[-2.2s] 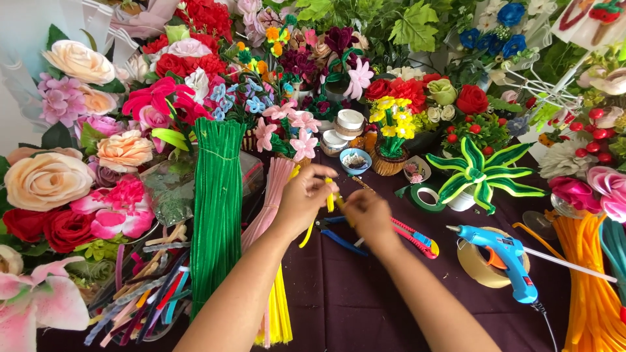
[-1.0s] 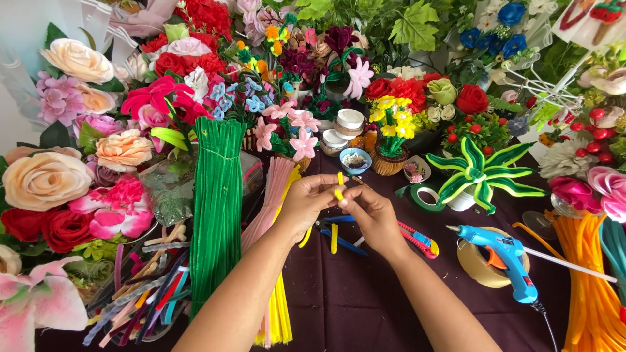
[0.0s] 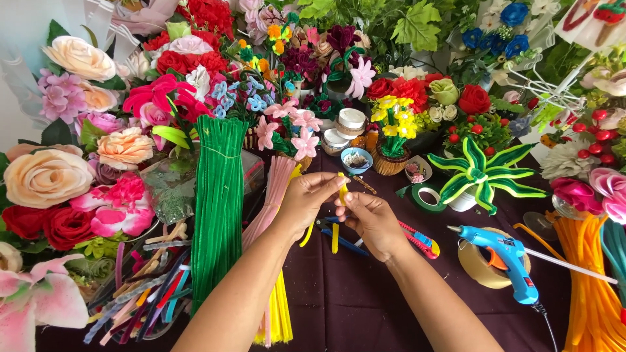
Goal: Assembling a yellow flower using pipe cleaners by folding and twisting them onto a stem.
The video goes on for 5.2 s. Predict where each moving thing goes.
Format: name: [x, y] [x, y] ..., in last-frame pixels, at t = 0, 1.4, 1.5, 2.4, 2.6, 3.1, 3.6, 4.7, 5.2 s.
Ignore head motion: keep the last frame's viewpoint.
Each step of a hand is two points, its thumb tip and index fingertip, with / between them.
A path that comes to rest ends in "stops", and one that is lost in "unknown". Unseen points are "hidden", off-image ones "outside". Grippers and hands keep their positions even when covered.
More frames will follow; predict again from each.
left hand: [344, 180]/[348, 182] [344, 187]/[347, 187] [341, 185]/[342, 184] [339, 180]/[336, 175] [340, 185]/[341, 177] [346, 186]/[346, 177] [346, 183]/[347, 178] [342, 181]/[342, 177] [341, 181]/[340, 174]
right hand: [343, 193]/[337, 205] [338, 211]/[329, 211] [333, 215]/[329, 213] [332, 214]/[337, 195] [335, 210]/[332, 202] [344, 196]/[345, 192] [347, 192]/[348, 192] [344, 194]/[336, 202] [343, 194]/[334, 201]

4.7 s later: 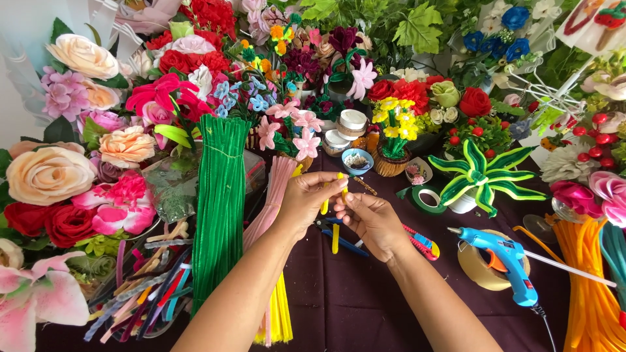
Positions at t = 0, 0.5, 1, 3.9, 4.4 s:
short yellow pipe cleaner: [341, 190] [339, 189] [339, 191] [322, 237] [322, 237]
green pipe cleaner: hidden hidden hidden [369, 212] [342, 157]
left hand: [344, 182]/[344, 177] [342, 181]/[341, 175] [345, 179]/[343, 175] [341, 170]/[365, 181] [348, 160]/[359, 145]
right hand: [345, 195]/[337, 202] [344, 194]/[335, 202] [343, 196]/[337, 204] [414, 316]/[404, 308] [353, 226]/[348, 204]

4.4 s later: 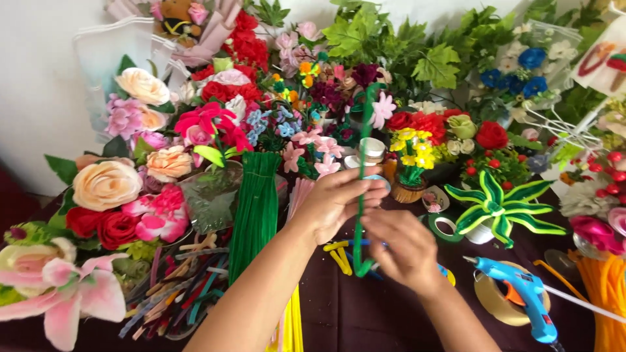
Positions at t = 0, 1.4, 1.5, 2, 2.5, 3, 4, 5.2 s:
green pipe cleaner: [362, 181] [346, 190] [350, 186] [330, 188] [334, 191] [343, 185] [333, 184] [346, 185]
left hand: [367, 184]/[377, 170] [366, 206]/[375, 204] [367, 210]/[374, 205] [355, 200]/[360, 192] [345, 193]/[357, 186] [353, 199]/[359, 187] [345, 194]/[348, 183] [354, 199]/[361, 191]
right hand: [370, 245]/[365, 224] [357, 228]/[359, 201] [358, 229]/[361, 198] [356, 228]/[366, 207] [353, 229]/[355, 233] [357, 230]/[360, 234] [373, 216]/[356, 220] [360, 225]/[357, 233]

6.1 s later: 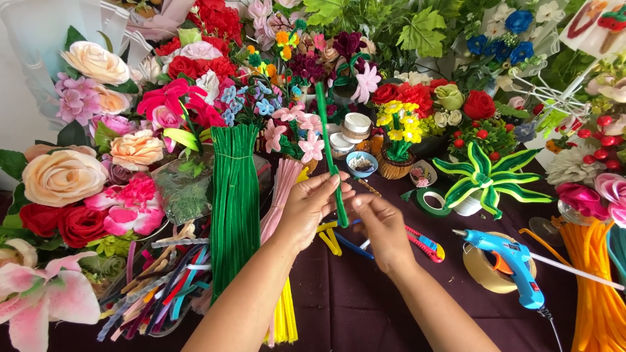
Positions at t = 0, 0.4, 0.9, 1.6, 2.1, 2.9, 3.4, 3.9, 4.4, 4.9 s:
green pipe cleaner: [330, 161] [362, 186] [363, 190] [336, 168] [325, 161] [360, 201] [356, 200] [353, 216] [337, 171] [332, 173]
left hand: [341, 180]/[347, 174] [359, 205]/[365, 198] [363, 211]/[370, 206] [344, 185]/[350, 181] [337, 177]/[343, 173] [355, 209]/[361, 206] [355, 205]/[360, 199] [347, 220]/[354, 219] [342, 186]/[347, 181] [340, 183]/[344, 172]
right hand: [353, 200]/[350, 202] [356, 202]/[355, 196] [359, 200]/[361, 197] [349, 202]/[341, 216] [351, 204]/[343, 215] [371, 193]/[372, 190] [358, 197]/[357, 197] [371, 204]/[361, 207] [347, 206]/[351, 199] [347, 209]/[346, 211]

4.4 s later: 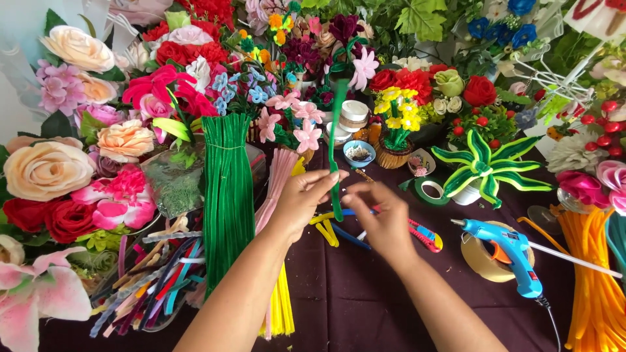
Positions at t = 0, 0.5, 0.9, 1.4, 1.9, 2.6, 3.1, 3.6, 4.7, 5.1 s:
green pipe cleaner: [333, 161] [327, 163] [336, 173] [338, 169] [337, 169] [311, 159] stops
left hand: [338, 176]/[344, 171] [336, 174]/[340, 162] [344, 179]/[348, 167] [345, 174]/[348, 168] [345, 179]/[347, 169] [318, 160]/[321, 151] stops
right hand: [344, 197]/[347, 190] [343, 200]/[342, 201] [342, 197]/[336, 203] [344, 195]/[339, 199] [343, 199]/[338, 203] [347, 196]/[344, 207] [346, 200]/[345, 206] [345, 202]/[345, 206] [353, 196]/[337, 199] [347, 200]/[336, 214]

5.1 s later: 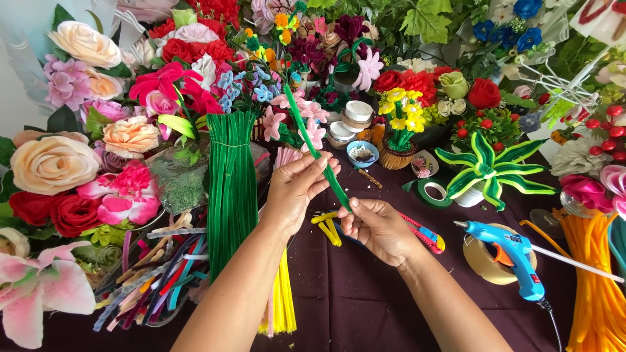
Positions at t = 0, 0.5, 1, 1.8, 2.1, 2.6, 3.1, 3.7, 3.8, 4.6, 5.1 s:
green pipe cleaner: [317, 156] [335, 170] [347, 189] [342, 206] [344, 207] [349, 206] [346, 200] [327, 180] [327, 179] [336, 184] [338, 184]
left hand: [326, 161]/[330, 150] [338, 179]/[343, 171] [346, 193]/[353, 185] [347, 186]/[349, 177] [347, 187]/[347, 178] [353, 184]/[354, 176] [346, 177]/[349, 169] [321, 158]/[322, 151] [321, 158]/[322, 150] [335, 165]/[337, 157] [342, 173]/[347, 165]
right hand: [351, 200]/[339, 214] [369, 185]/[367, 172] [367, 183]/[367, 185] [347, 199]/[352, 183] [349, 198]/[355, 184] [351, 196]/[354, 180] [351, 192]/[356, 171] [343, 202]/[336, 189] [341, 204]/[339, 191] [343, 200]/[340, 204] [343, 198]/[342, 201]

